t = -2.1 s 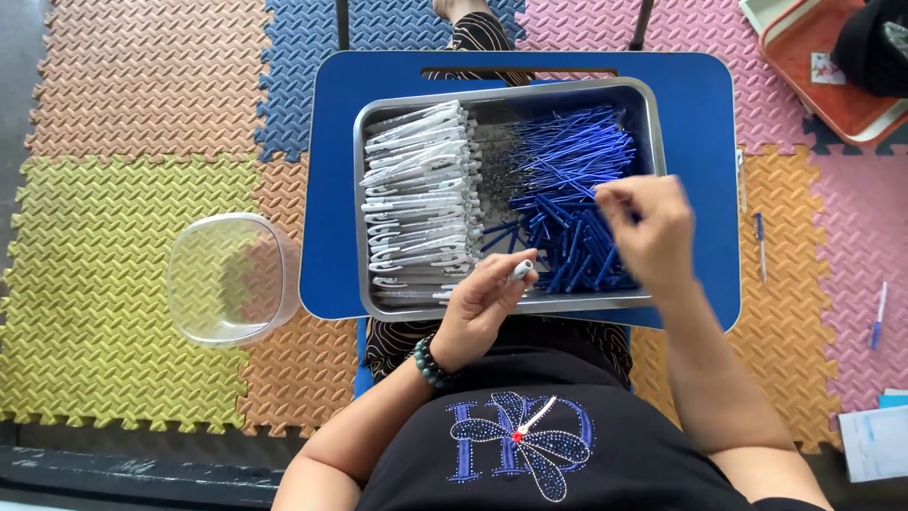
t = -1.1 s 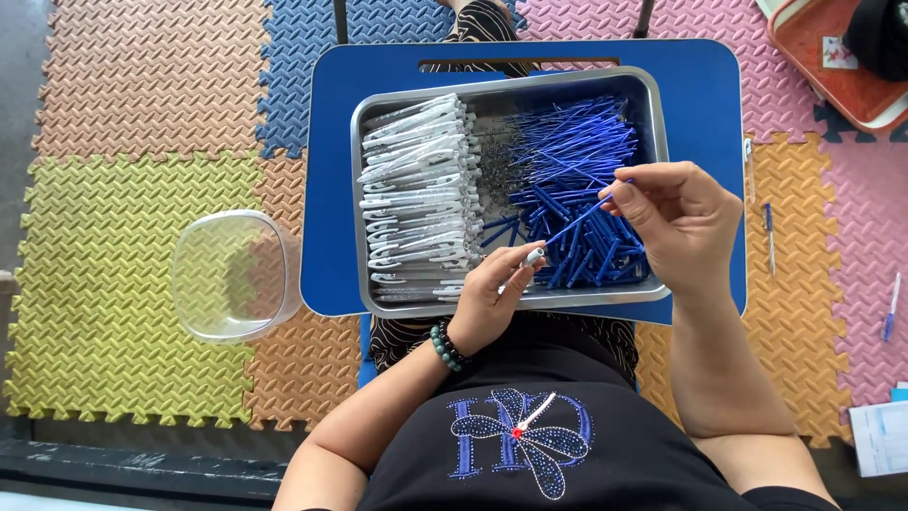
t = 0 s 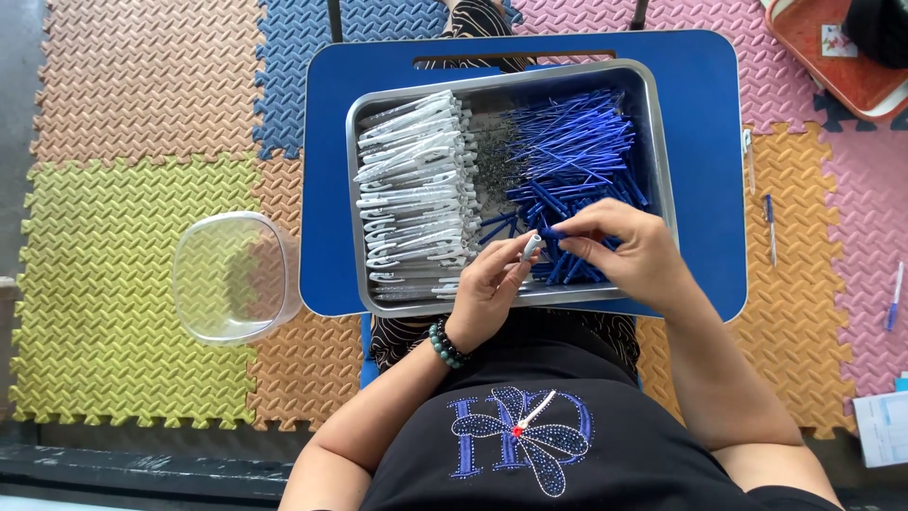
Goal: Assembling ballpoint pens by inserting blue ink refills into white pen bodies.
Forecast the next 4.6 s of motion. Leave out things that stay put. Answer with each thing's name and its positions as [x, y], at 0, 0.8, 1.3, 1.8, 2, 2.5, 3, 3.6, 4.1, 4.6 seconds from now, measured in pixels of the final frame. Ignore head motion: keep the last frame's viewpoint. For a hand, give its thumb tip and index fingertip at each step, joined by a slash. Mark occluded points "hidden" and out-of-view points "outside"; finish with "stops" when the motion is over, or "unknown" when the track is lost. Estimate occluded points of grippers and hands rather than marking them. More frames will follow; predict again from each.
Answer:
white pen body: [525, 255] [531, 253] [521, 275] [516, 282] [515, 284] [503, 282] [212, 282] [294, 306] stops
dark blue pen plunger: [555, 233] [550, 217] [544, 215] hidden hidden hidden hidden hidden hidden hidden
clear plastic container: [236, 277] [236, 277] [236, 277] [236, 277] [236, 277] [236, 277] [236, 277] [281, 299] stops
left hand: [526, 261]/[532, 224] [532, 260]/[537, 224] [523, 275]/[528, 240] [521, 282]/[526, 249] [521, 284]/[524, 251] [504, 280]/[509, 250] [231, 278]/[215, 276] [328, 308]/[323, 315] [388, 271]/[380, 253] [420, 269]/[414, 258]
right hand: [563, 245]/[558, 231] [557, 203]/[561, 189] [553, 205]/[552, 197] [542, 221]/[540, 221] [539, 227]/[541, 227] [537, 220]/[528, 222] [520, 202]/[525, 201] [499, 206]/[502, 210] [531, 224]/[523, 215] [570, 210]/[574, 197]

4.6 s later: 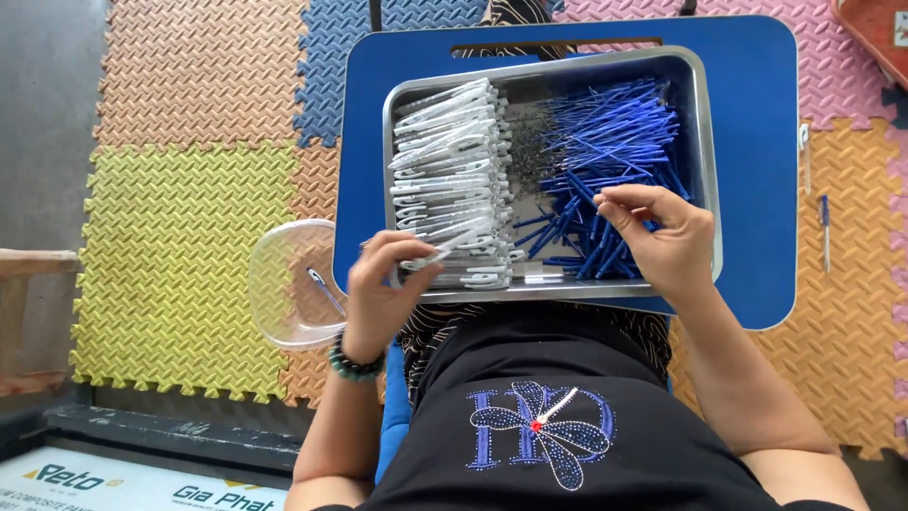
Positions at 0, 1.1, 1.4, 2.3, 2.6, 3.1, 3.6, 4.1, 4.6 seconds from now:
white pen body: [445, 250] [531, 259] [517, 248] [533, 256] [538, 262] [544, 259] [531, 249] [539, 253] [523, 276]
thin blue ink refill: hidden hidden hidden [579, 239] [579, 241] [556, 249] [548, 222] [539, 194] [655, 156]
left hand: [441, 263]/[436, 251] [545, 254]/[552, 225] [528, 251]/[517, 208] [542, 264]/[542, 231] [548, 267]/[553, 235] [550, 261]/[559, 234] [527, 240]/[526, 205] [536, 236]/[538, 206] [540, 250]/[552, 220]
right hand: [596, 207]/[602, 193] [559, 236]/[556, 232] [570, 252]/[565, 235] [626, 232]/[606, 225] [630, 232]/[606, 231] [601, 199]/[589, 191] [610, 197]/[613, 178] [561, 181]/[540, 180] [724, 98]/[708, 112]

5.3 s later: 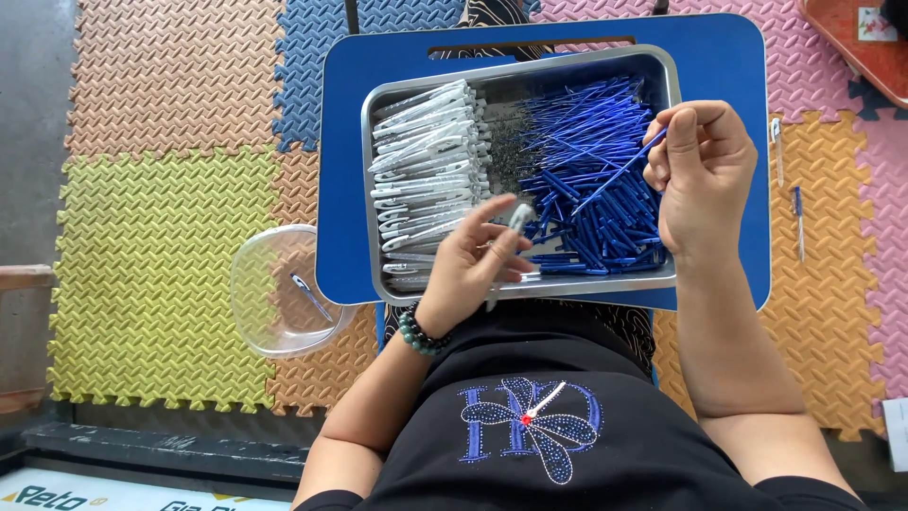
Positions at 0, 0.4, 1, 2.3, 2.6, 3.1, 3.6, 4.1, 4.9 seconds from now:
white pen body: [508, 250] [527, 258] [518, 251] [522, 263] [521, 264] [518, 264] [515, 261] [265, 282] [289, 283]
thin blue ink refill: [619, 173] [589, 184] hidden hidden hidden hidden hidden hidden hidden
dark blue pen plunger: hidden hidden [575, 170] [549, 209] [545, 207] hidden hidden hidden hidden
left hand: [515, 242]/[516, 201] [533, 256]/[540, 227] [523, 250]/[528, 213] [528, 259]/[532, 223] [528, 258]/[531, 223] [524, 257]/[528, 223] [510, 271]/[517, 252] [272, 298]/[260, 288] [429, 268]/[430, 259]
right hand: [683, 113]/[669, 125] [644, 120]/[632, 133] [570, 176]/[554, 133] [554, 194]/[558, 179] [552, 200]/[552, 190] [546, 206]/[542, 203] [545, 199]/[539, 204] [528, 203]/[535, 206] [528, 202]/[524, 185]

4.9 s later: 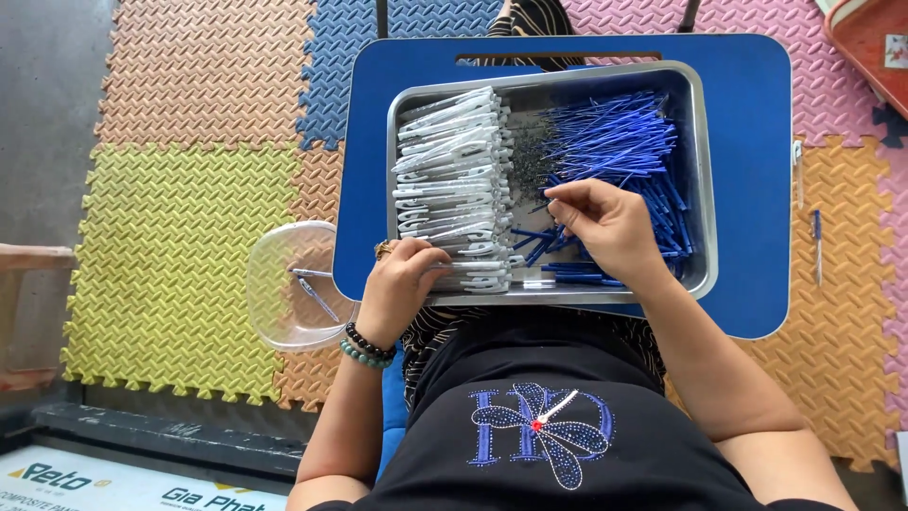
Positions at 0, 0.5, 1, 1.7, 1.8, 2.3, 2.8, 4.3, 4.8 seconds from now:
white pen body: [461, 265] [500, 256] [493, 249] [512, 258] [517, 261] [518, 265] [502, 256] [520, 271] [516, 272]
left hand: [446, 268]/[447, 259] [497, 271]/[497, 259] [494, 269]/[492, 254] [511, 281]/[510, 257] [514, 285]/[514, 259] [517, 285]/[519, 261] [504, 279]/[502, 251] [515, 289]/[516, 261] [514, 290]/[514, 260]
right hand: [550, 207]/[547, 191] [547, 223]/[549, 211] [577, 190]/[566, 187] [614, 187]/[618, 177] [642, 175]/[645, 163] [608, 185]/[611, 174] [565, 195]/[566, 185] [557, 203]/[555, 196] [552, 218]/[544, 215]

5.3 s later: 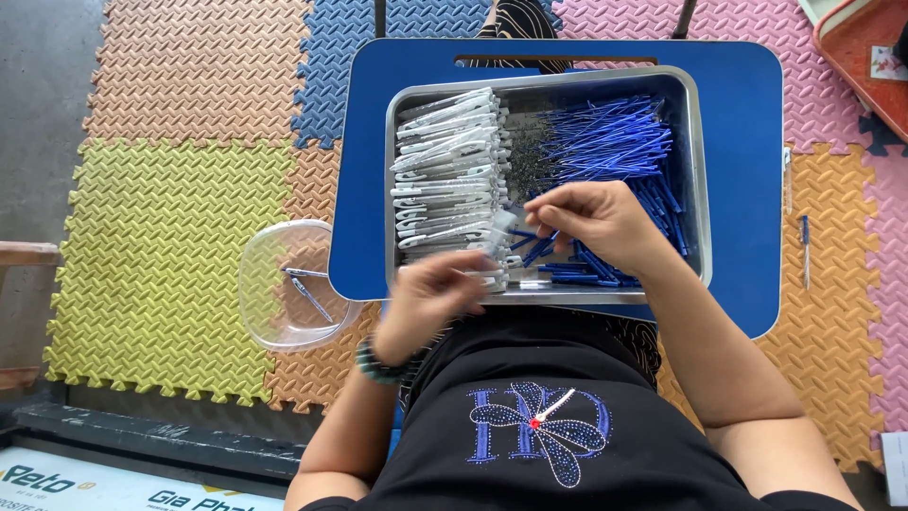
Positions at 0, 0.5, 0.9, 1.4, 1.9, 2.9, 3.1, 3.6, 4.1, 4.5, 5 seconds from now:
white pen body: [488, 250] [302, 274] [296, 285] stops
white pen body: hidden hidden [446, 233] [445, 241] [508, 267] [470, 254] [471, 254] [493, 276] [509, 273] [488, 276] [484, 277]
thin blue ink refill: hidden hidden hidden hidden hidden hidden [581, 166] [590, 171] [556, 213] hidden hidden
left hand: [474, 277]/[476, 250] [301, 266]/[286, 252] [412, 252]/[410, 238] [430, 246]/[418, 232] [517, 274]/[518, 252] [473, 247]/[478, 215] [474, 251]/[478, 217] [493, 257]/[509, 234] [509, 265]/[524, 243] [490, 258]/[504, 234] [485, 255]/[495, 221]
right hand: [540, 212]/[534, 208] [517, 225]/[524, 222] [537, 233]/[547, 223] [557, 205]/[557, 202] [533, 243]/[533, 239] [534, 251]/[533, 230] [599, 178]/[596, 163] [626, 145]/[632, 146] [566, 193]/[576, 171] [529, 226]/[526, 209] [531, 230]/[522, 218]

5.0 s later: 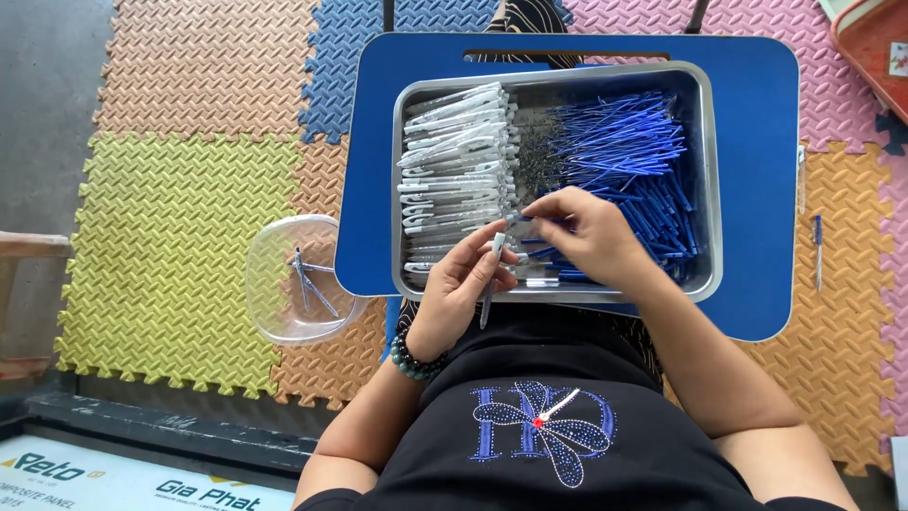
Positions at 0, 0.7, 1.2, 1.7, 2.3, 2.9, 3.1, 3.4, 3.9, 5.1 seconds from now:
white pen body: [491, 277] [516, 285] [529, 277] [528, 285] [516, 284] [535, 264] [532, 265] [532, 263] [531, 265] [292, 242]
dark blue pen plunger: [519, 219] [550, 228] [550, 213] [555, 224] [550, 219] [569, 204] [564, 211] hidden hidden hidden
left hand: [492, 255]/[503, 221] [520, 270]/[534, 237] [531, 258]/[544, 231] [533, 262]/[544, 243] [524, 256]/[535, 242] [524, 276]/[533, 262] [520, 278]/[531, 264] [522, 274]/[532, 260] [520, 277]/[530, 264] [295, 245]/[295, 228]
right hand: [538, 231]/[529, 218] [542, 246]/[538, 215] [550, 219]/[545, 188] [549, 234]/[548, 205] [550, 223]/[546, 201] [577, 191]/[566, 189] [573, 193]/[563, 198] [570, 198]/[557, 203] [569, 199]/[555, 203] [546, 176]/[548, 180]

